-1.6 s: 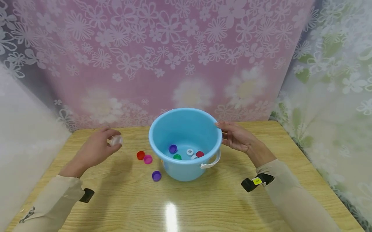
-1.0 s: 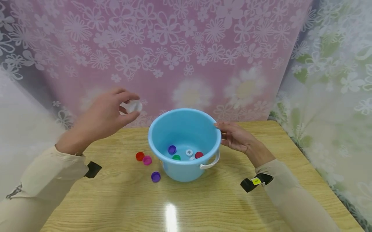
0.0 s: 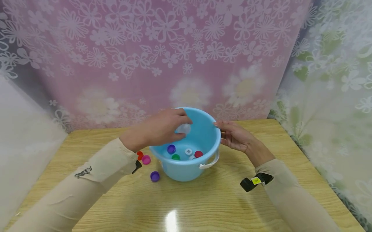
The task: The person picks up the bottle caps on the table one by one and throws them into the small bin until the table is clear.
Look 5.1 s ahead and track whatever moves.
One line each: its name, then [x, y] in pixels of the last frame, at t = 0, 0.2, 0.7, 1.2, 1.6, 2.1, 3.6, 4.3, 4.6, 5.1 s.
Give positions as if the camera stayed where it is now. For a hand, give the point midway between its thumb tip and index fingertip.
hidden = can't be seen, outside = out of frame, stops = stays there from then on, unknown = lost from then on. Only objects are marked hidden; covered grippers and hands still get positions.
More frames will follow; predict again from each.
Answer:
translucent white bottle cap: [184, 129] [186, 131] [191, 156] stops
red bottle cap: [140, 155] [140, 155] [140, 155] [140, 155] [140, 155] [140, 155] [134, 158] [121, 133] [119, 120] [147, 107]
left hand: [192, 131] [195, 132] [194, 132] [165, 112] [139, 121] [143, 149] [142, 160] [132, 134] [130, 120] [158, 110]

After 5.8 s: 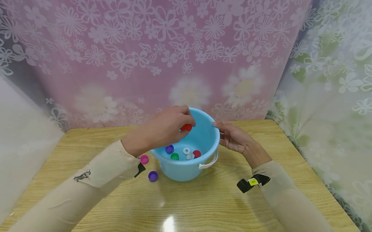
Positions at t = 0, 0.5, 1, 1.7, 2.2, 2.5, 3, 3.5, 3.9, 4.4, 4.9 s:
red bottle cap: [186, 128] [189, 138] [189, 139] [178, 159] stops
left hand: [195, 131] [197, 141] [197, 142] [181, 129] [153, 118] [144, 130] [147, 157] [147, 161] [152, 156] [150, 159] [149, 159]

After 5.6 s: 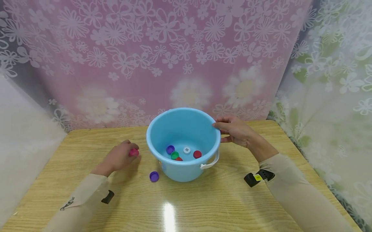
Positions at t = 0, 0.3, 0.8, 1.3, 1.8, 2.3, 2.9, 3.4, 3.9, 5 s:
pink bottle cap: [134, 153] [125, 138] [129, 118] [154, 115] [174, 124] [179, 129] [194, 156] stops
left hand: [142, 152] [135, 138] [138, 119] [163, 116] [183, 126] [187, 130] [182, 125] [148, 112] [135, 137] [161, 171]

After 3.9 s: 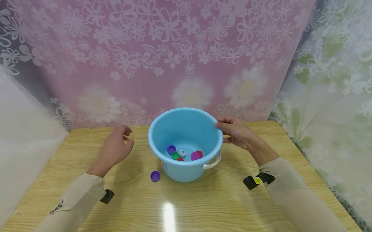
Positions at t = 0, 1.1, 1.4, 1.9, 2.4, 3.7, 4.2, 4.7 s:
purple bottle cap: [155, 176] [155, 176] [154, 173] [152, 174] [135, 150] [180, 121] [189, 127] [193, 149]
left hand: [136, 136] [162, 171] [162, 174] [160, 175] [144, 150] [188, 123] [198, 128] [194, 128]

